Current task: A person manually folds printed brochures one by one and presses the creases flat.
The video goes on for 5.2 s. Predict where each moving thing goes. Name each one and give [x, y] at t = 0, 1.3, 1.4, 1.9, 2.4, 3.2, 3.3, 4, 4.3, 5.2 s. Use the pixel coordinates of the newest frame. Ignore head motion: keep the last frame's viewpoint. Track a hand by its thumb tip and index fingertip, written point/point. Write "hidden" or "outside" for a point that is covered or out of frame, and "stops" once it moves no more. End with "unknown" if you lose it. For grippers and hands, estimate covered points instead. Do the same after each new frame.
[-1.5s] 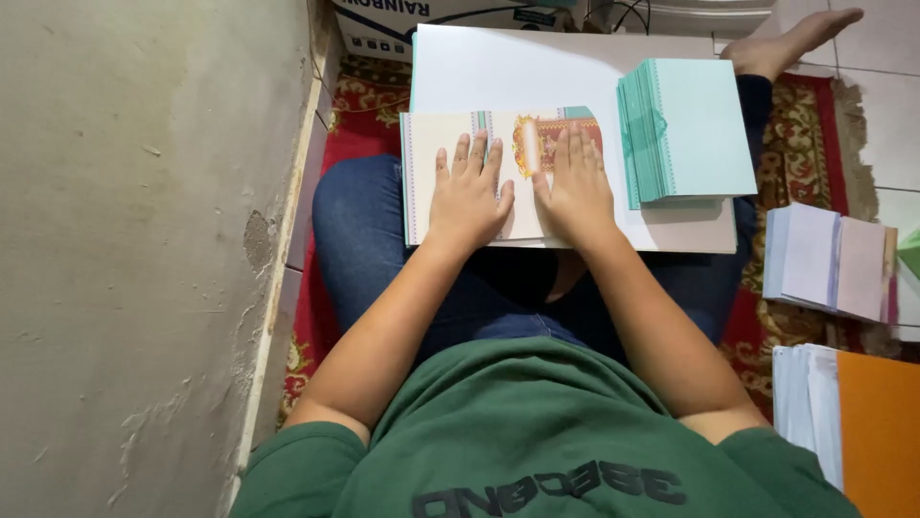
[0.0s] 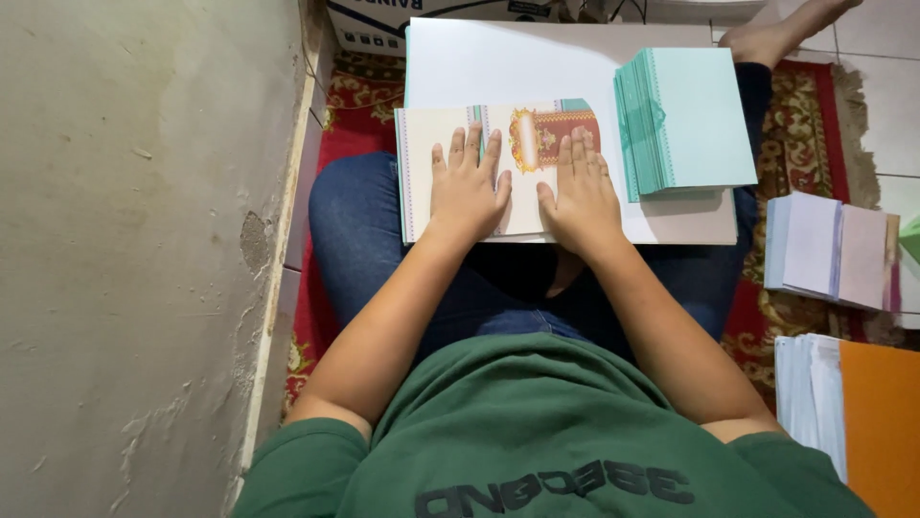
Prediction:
teal and cream printed brochure: [699, 117] [697, 107] [689, 118] [563, 118] [496, 169] [488, 170] [488, 169] [489, 169] [489, 169] [498, 168]
left hand: [508, 174]/[497, 135] [516, 194]/[503, 150] [513, 191]/[499, 150] [455, 155]/[450, 105] [478, 186]/[488, 160] [490, 199]/[486, 162] [491, 201]/[487, 162] [491, 202]/[488, 163] [491, 202]/[488, 162] [496, 187]/[488, 160]
right hand: [539, 185]/[565, 142] [679, 133]/[686, 123] [709, 128]/[699, 123] [688, 120]/[685, 113] [590, 168]/[581, 163] [563, 180]/[567, 143] [566, 181]/[569, 146] [569, 185]/[571, 150] [568, 183]/[571, 150] [556, 198]/[554, 164]

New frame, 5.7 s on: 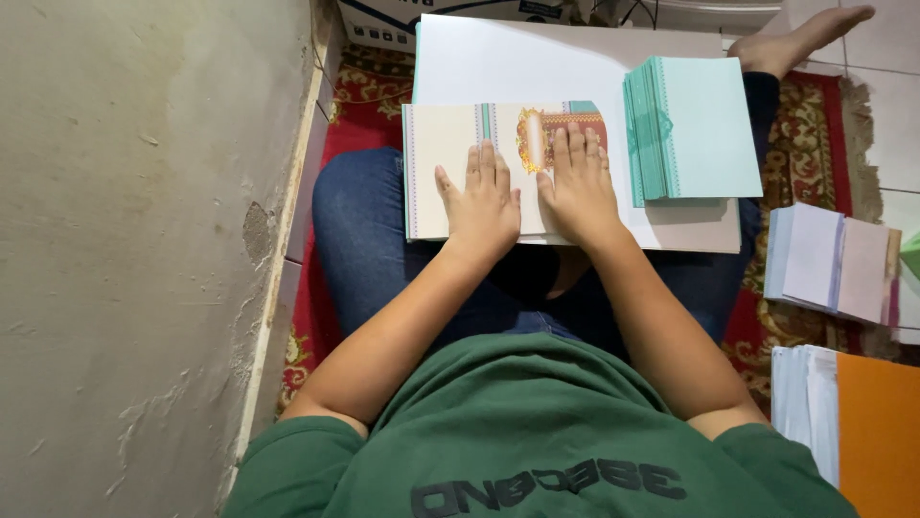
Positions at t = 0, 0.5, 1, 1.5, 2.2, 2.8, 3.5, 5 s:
left hand: [518, 191]/[499, 155] [515, 189]/[500, 150] [516, 189]/[500, 149] [516, 191]/[499, 149] [516, 193]/[499, 149] [515, 196]/[498, 149] [525, 172]/[496, 132] [514, 188]/[502, 146]
right hand: [541, 175]/[558, 137] [537, 159]/[565, 120] [539, 185]/[573, 144] [551, 197]/[576, 156] [548, 187]/[575, 146] [544, 152]/[567, 118] [540, 174]/[567, 134] [592, 170]/[595, 157]

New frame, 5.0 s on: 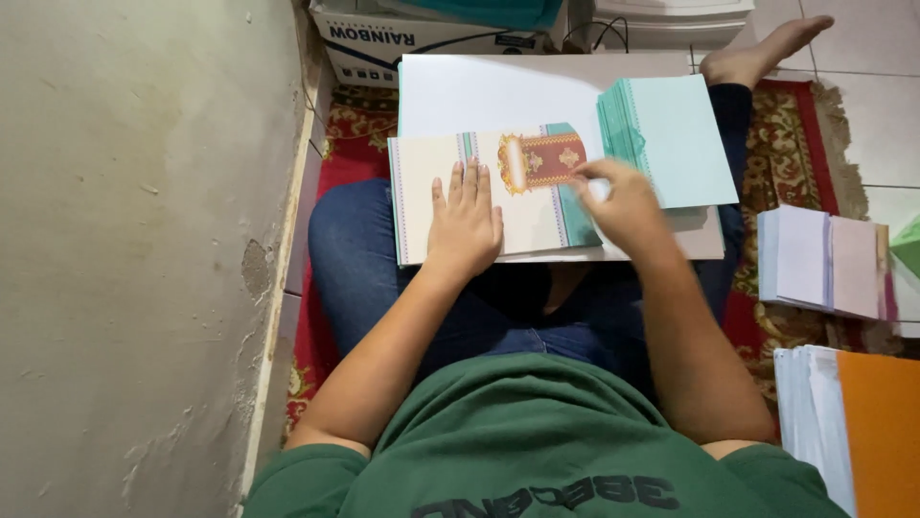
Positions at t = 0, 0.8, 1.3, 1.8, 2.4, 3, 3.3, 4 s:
teal and cream printed brochure: [493, 193] [490, 194] [497, 242] hidden hidden hidden hidden hidden
teal and cream printed brochure: [680, 141] [670, 140] [523, 136] [484, 188] stops
left hand: [497, 209]/[484, 170] [494, 212]/[481, 171] [380, 156]/[383, 121] [473, 207]/[480, 176] stops
right hand: [570, 187]/[572, 175] [715, 136]/[707, 140] [627, 156]/[627, 154] [561, 196]/[562, 183] [557, 199]/[555, 188] [557, 201]/[554, 189] [557, 199]/[554, 189] [538, 204]/[559, 179]

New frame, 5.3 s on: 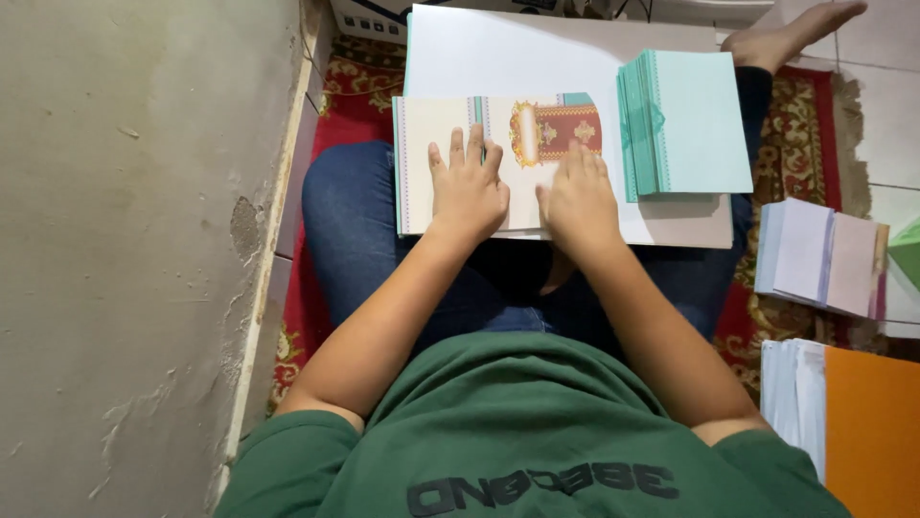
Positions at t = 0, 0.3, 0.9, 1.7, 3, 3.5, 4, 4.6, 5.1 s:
left hand: [496, 184]/[494, 150] [497, 179]/[493, 148] [497, 179]/[492, 147] [510, 133]/[487, 97] [503, 131]/[485, 97] [512, 162]/[494, 123] [507, 143]/[498, 108] [514, 126]/[492, 92] [514, 178]/[501, 135]
right hand: [538, 188]/[566, 156] [535, 186]/[561, 144] [530, 170]/[553, 128] [533, 145]/[552, 104] [527, 180]/[555, 138] [529, 144]/[552, 109] stops

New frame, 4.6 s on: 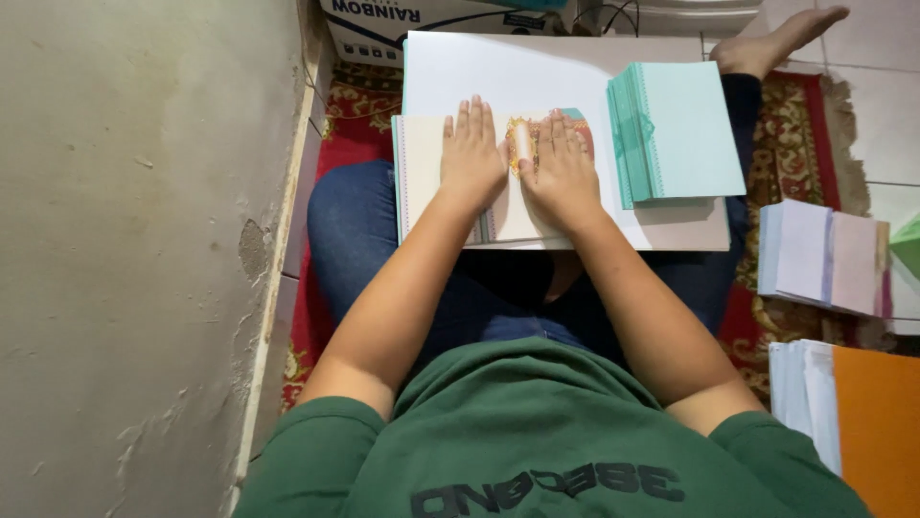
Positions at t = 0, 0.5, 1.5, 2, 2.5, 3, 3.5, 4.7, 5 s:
teal and cream printed brochure: [497, 177] [499, 176] [496, 175] [505, 230] hidden hidden hidden hidden hidden
teal and cream printed brochure: [687, 129] [687, 129] [669, 127] [510, 144] [488, 173] [484, 173] [485, 174] stops
left hand: [507, 139]/[485, 108] [509, 189]/[495, 148] [496, 182]/[497, 151] [455, 162]/[473, 133] [478, 177]/[489, 153] stops
right hand: [524, 158]/[545, 123] [521, 158]/[541, 123] [732, 110]/[721, 113] [600, 148]/[592, 142] [568, 166]/[564, 152] [563, 168]/[557, 153] [564, 166]/[558, 153] [544, 194]/[576, 133] [597, 206]/[591, 184]

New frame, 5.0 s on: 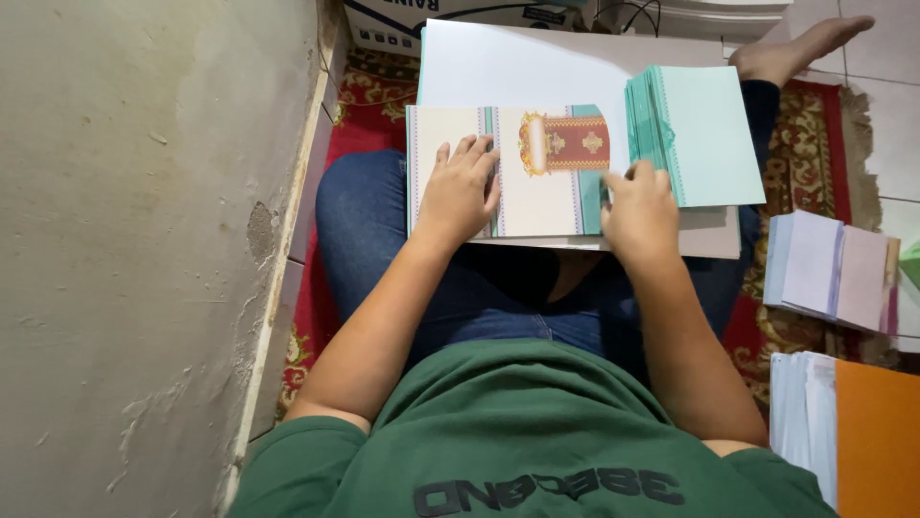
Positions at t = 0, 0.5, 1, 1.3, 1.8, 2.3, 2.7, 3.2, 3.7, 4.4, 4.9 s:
left hand: [497, 179]/[499, 153] [517, 192]/[499, 157] [522, 198]/[497, 161] [520, 196]/[497, 160] [525, 147]/[501, 112] [515, 132]/[495, 93] [516, 133]/[494, 95] [527, 186]/[512, 146] [526, 177]/[508, 138] [511, 149]/[500, 116] [518, 193]/[510, 154]
right hand: [611, 208]/[606, 186] [538, 196]/[545, 161] [544, 153]/[565, 119] [546, 165]/[570, 130] [551, 147]/[571, 112] [547, 175]/[571, 132] [547, 161]/[572, 121] [549, 188]/[571, 145] [539, 152]/[565, 118] stops

